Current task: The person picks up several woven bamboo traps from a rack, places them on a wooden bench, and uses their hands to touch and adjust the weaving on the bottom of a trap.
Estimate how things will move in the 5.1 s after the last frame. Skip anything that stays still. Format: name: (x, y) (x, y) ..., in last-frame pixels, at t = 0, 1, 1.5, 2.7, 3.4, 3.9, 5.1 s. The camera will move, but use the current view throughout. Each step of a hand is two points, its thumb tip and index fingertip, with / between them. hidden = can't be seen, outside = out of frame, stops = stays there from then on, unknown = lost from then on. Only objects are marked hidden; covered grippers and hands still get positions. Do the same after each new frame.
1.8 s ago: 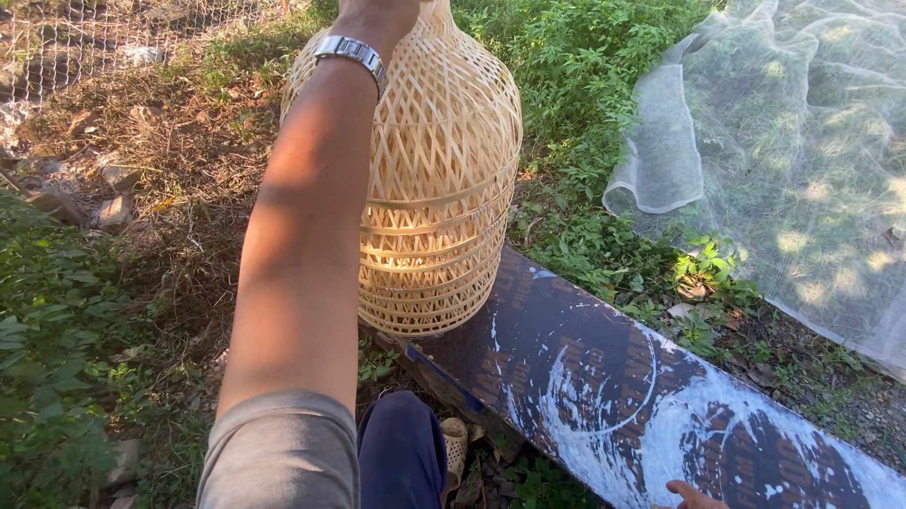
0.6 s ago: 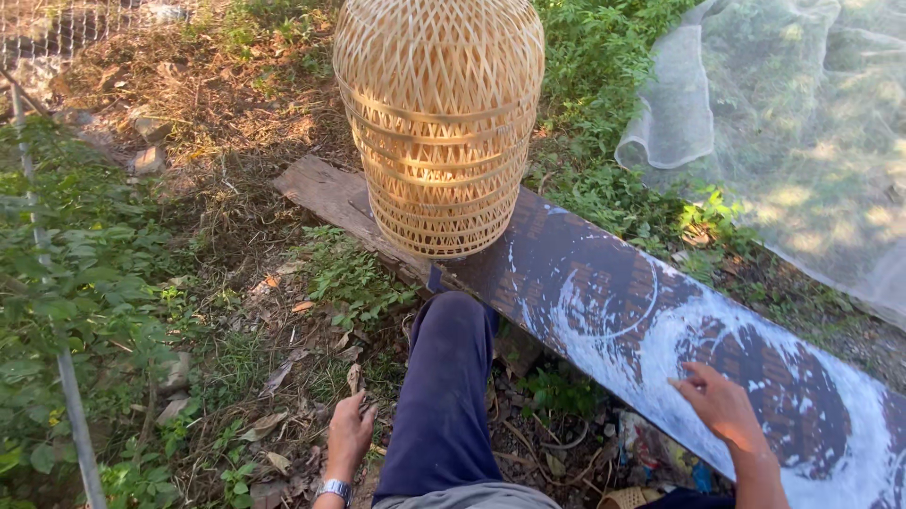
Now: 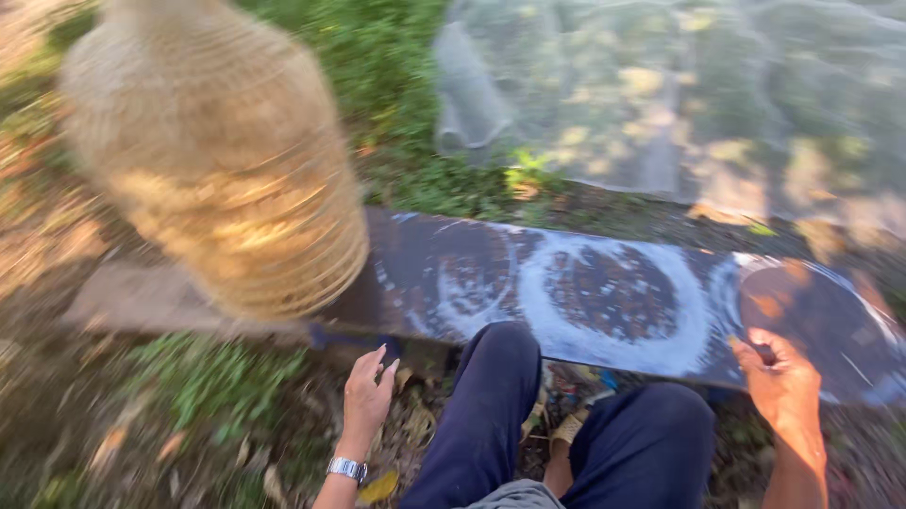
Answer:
left hand: (394, 366)/(384, 347) (811, 360)/(818, 337) outside outside unknown
right hand: (736, 348)/(751, 341) outside outside unknown

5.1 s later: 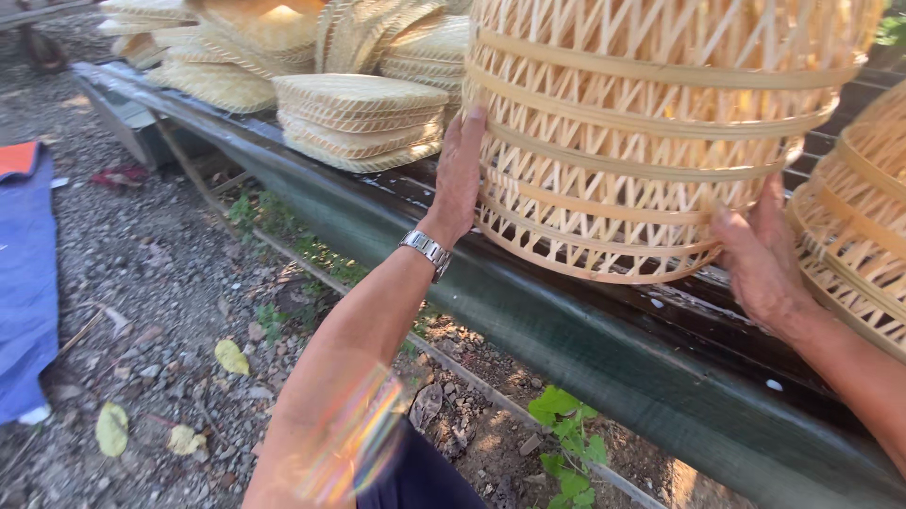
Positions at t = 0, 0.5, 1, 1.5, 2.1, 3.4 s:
tall woven bamboo trap: (644, 127) (458, 133) outside outside hidden outside
left hand: (474, 110)/(476, 107) (259, 119)/(237, 64) outside unknown
right hand: (714, 212)/(759, 149) (556, 166)/(577, 92) (119, 287)/(130, 186) outside outside outside

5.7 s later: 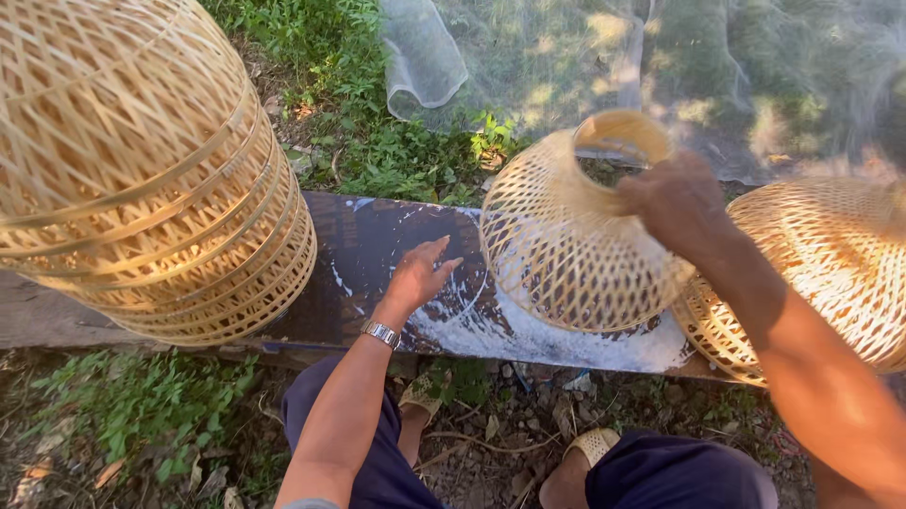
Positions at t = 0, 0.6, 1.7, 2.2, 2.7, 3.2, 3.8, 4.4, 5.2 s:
small woven bamboo funnel: (587, 233) (526, 271) (515, 261) (517, 260) (518, 263) (522, 261) (518, 261) (513, 268) (500, 262)
left hand: (454, 263)/(444, 236) (465, 256)/(460, 226) (549, 232)/(546, 229) (548, 233)/(546, 231) (539, 235)/(534, 236) (541, 239)/(532, 237) (541, 241)/(533, 238) (536, 252)/(527, 237) (527, 243)/(516, 237)
right hand: (629, 196)/(631, 201) (577, 261)/(586, 237) (541, 336)/(551, 307) (537, 331)/(544, 310) (547, 335)/(553, 315) (521, 339)/(525, 311) (516, 337)/(522, 314) (543, 345)/(546, 324) (529, 340)/(533, 316)

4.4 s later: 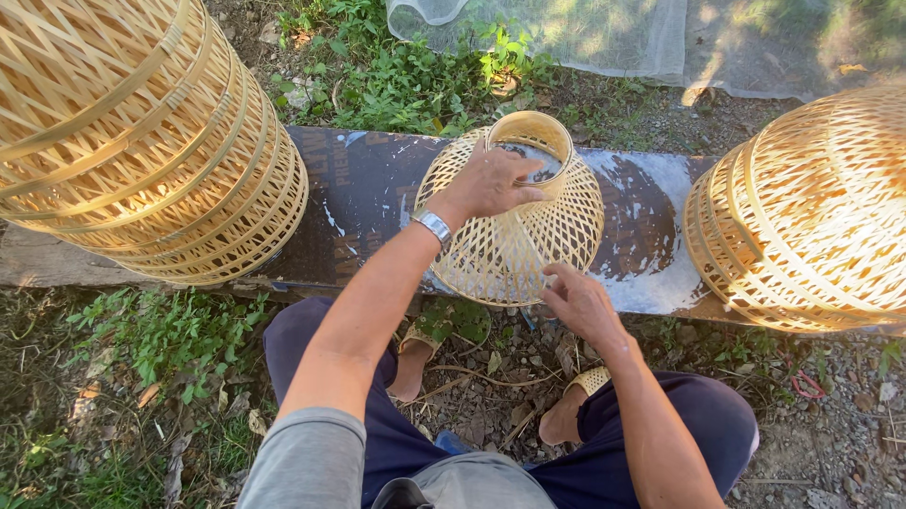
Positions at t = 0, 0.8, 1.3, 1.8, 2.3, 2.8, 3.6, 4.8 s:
small woven bamboo funnel: (511, 213) (498, 207) (493, 205) (491, 206) (488, 198) (485, 202) stops
left hand: (536, 195)/(527, 179) (525, 185)/(515, 179) (519, 180)/(516, 177) (514, 179)/(511, 176) (511, 171)/(510, 162) (516, 180)/(507, 163) (512, 176)/(501, 174) (512, 178)/(505, 179)
right hand: (542, 295)/(547, 273) (529, 289)/(534, 265) (506, 286)/(509, 260) (515, 283)/(520, 263) (498, 290)/(499, 264) (510, 287)/(512, 268) (482, 282)/(482, 257) (502, 281)/(507, 258)

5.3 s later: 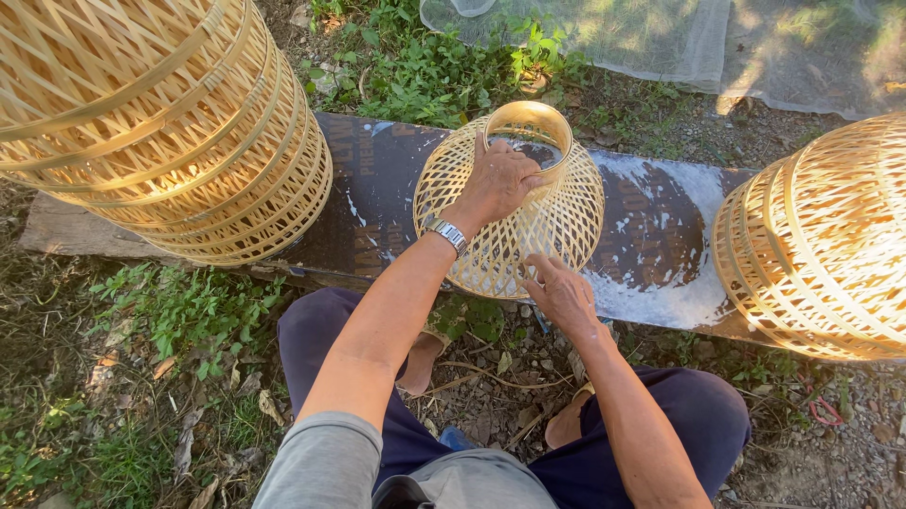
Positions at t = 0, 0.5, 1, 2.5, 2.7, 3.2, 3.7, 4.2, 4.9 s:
left hand: (540, 181)/(532, 181) (524, 183)/(534, 166) (535, 180)/(523, 182) (529, 171)/(522, 174) (525, 174)/(519, 171) (532, 170)/(530, 166) (530, 172)/(529, 167) (514, 183)/(519, 166) (532, 179)/(528, 178)
right hand: (525, 285)/(528, 263) (542, 287)/(546, 267) (519, 286)/(527, 260) (510, 282)/(513, 255) (511, 292)/(510, 266) (515, 286)/(520, 256) (511, 283)/(514, 254) (527, 290)/(533, 267) (520, 287)/(529, 261)

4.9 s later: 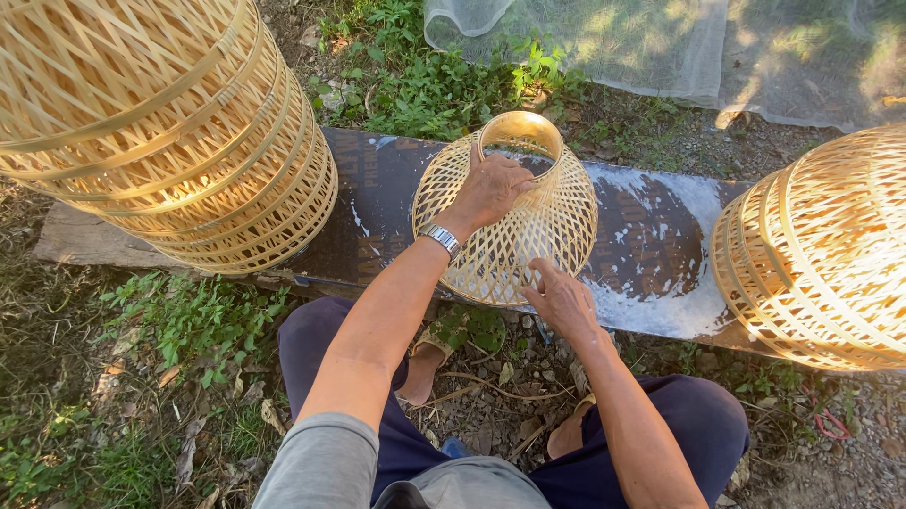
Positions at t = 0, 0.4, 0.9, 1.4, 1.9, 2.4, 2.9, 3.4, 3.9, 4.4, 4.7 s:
left hand: (532, 189)/(529, 188) (541, 203)/(535, 184) (538, 196)/(528, 193) (520, 191)/(528, 175) (532, 187)/(520, 189) (531, 185)/(519, 191) (528, 185)/(524, 182) (536, 184)/(543, 180) (551, 187)/(554, 170) (536, 180)/(560, 158) (538, 180)/(559, 158)
right hand: (522, 295)/(530, 269) (533, 294)/(541, 273) (526, 293)/(535, 270) (543, 292)/(549, 271) (526, 289)/(533, 261) (527, 289)/(531, 267) (532, 289)/(538, 268) (567, 282)/(577, 270) (523, 302)/(527, 274) (510, 292)/(510, 259) (506, 292)/(507, 264)

